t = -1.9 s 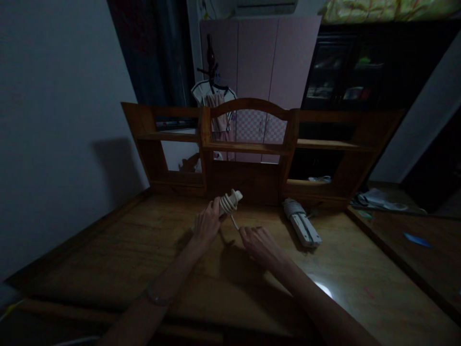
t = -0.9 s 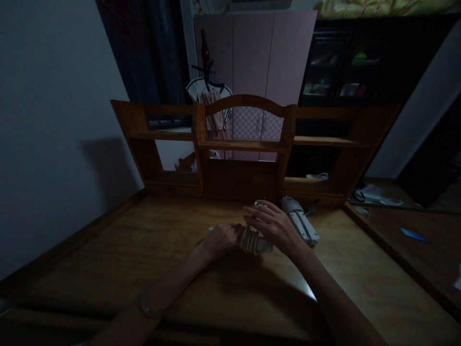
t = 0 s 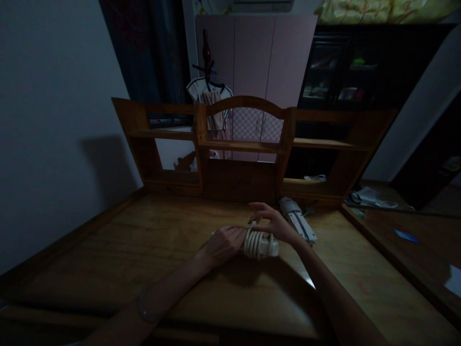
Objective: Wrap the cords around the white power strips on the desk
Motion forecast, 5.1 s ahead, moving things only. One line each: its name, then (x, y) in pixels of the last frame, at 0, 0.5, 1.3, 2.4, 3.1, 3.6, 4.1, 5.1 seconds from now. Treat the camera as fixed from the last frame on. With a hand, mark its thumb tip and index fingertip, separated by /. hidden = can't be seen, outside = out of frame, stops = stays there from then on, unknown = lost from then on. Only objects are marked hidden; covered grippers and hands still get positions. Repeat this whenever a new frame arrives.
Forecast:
cream power strip with cord: (245, 242) (245, 250) (246, 245) (244, 242) (233, 221) (234, 235) stops
left hand: (244, 241)/(246, 239) (246, 247)/(251, 242) (243, 242)/(252, 225) (240, 238)/(250, 228) (244, 224)/(237, 212) (244, 228)/(245, 231) stops
right hand: (253, 228)/(252, 223) (262, 234)/(256, 230) (255, 220)/(248, 215) (256, 219)/(251, 215) (258, 210)/(248, 208) (245, 221)/(246, 237) (243, 221)/(245, 236) (245, 221)/(242, 237)

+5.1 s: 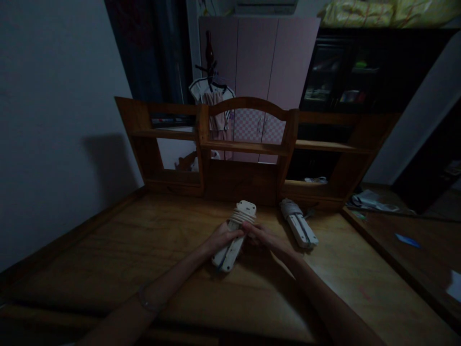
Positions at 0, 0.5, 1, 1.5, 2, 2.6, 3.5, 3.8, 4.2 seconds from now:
cream power strip with cord: (234, 237) (242, 236) (249, 241) (249, 242) (241, 242) stops
left hand: (245, 232)/(244, 232) (241, 226)/(247, 222) (239, 225)/(239, 211) (239, 225)/(241, 212) (233, 216)/(242, 214) (238, 220)/(243, 217) stops
right hand: (247, 223)/(243, 238) (249, 222)/(253, 235) (256, 222)/(261, 237) (256, 223)/(260, 236) (246, 227)/(252, 238) (243, 229)/(253, 242) (244, 228)/(253, 242) stops

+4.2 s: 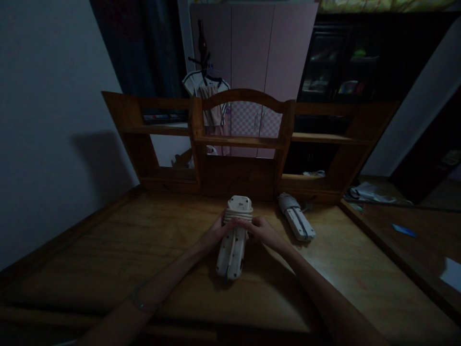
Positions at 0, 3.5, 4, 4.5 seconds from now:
cream power strip with cord: (234, 238) (342, 221) stops
left hand: (236, 218)/(240, 213) (239, 223)/(235, 233) (245, 218)/(241, 222) (244, 219)/(240, 227)

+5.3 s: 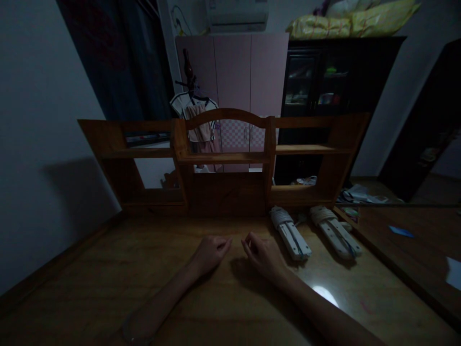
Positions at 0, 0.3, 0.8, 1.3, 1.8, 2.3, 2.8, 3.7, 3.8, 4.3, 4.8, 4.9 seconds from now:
white power strip with grey cord: (290, 234) (290, 234) (290, 234) (290, 234) (275, 231) (242, 232) (245, 231) (234, 243) (232, 243) (229, 236) (241, 224) (237, 226)
left hand: (231, 241)/(226, 254) (231, 243)/(223, 257) (235, 244)/(229, 258) (235, 244)/(230, 259) (233, 243)/(232, 251) (230, 237)/(225, 233) (223, 231)/(225, 233) (206, 221)/(209, 227) (205, 221)/(208, 228) (205, 222)/(209, 225) (214, 222)/(224, 225) (219, 226)/(229, 227)
right hand: (247, 243)/(247, 247) (244, 249)/(246, 256) (244, 249)/(243, 250) (290, 227)/(297, 220) (276, 240)/(283, 236) (250, 232)/(241, 239) (250, 235)/(242, 243) (239, 250)/(233, 245) (237, 253)/(233, 246) (241, 260)/(241, 237) (245, 249)/(252, 227) (243, 250)/(249, 228)

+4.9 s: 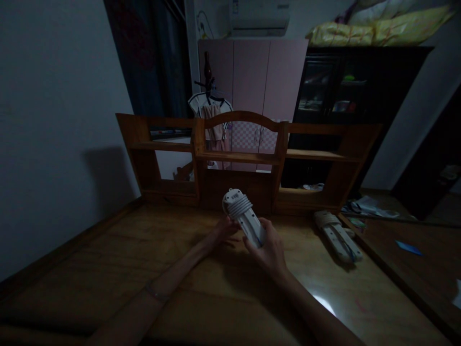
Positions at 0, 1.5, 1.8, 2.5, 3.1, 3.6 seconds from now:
cream power strip with cord: (338, 237) (338, 237) (339, 238) (276, 222) (155, 224) (143, 227)
white power strip with grey cord: (245, 219) (97, 253) stops
left hand: (230, 216)/(237, 219) (107, 219)/(93, 234) (186, 251)/(177, 256) (169, 267)/(176, 271) (162, 262)/(169, 273) unknown
right hand: (250, 239)/(257, 221) (290, 229)/(285, 223) (339, 246)/(345, 233) (294, 220)/(281, 235) (172, 217)/(157, 235) (146, 222)/(145, 233)

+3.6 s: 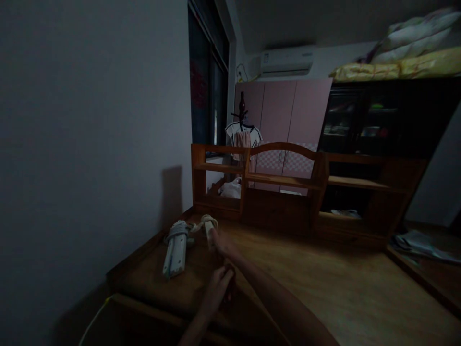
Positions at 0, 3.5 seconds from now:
cream power strip with cord: (211, 234) (202, 243)
right hand: (213, 229)/(210, 239) (360, 255)/(358, 269)

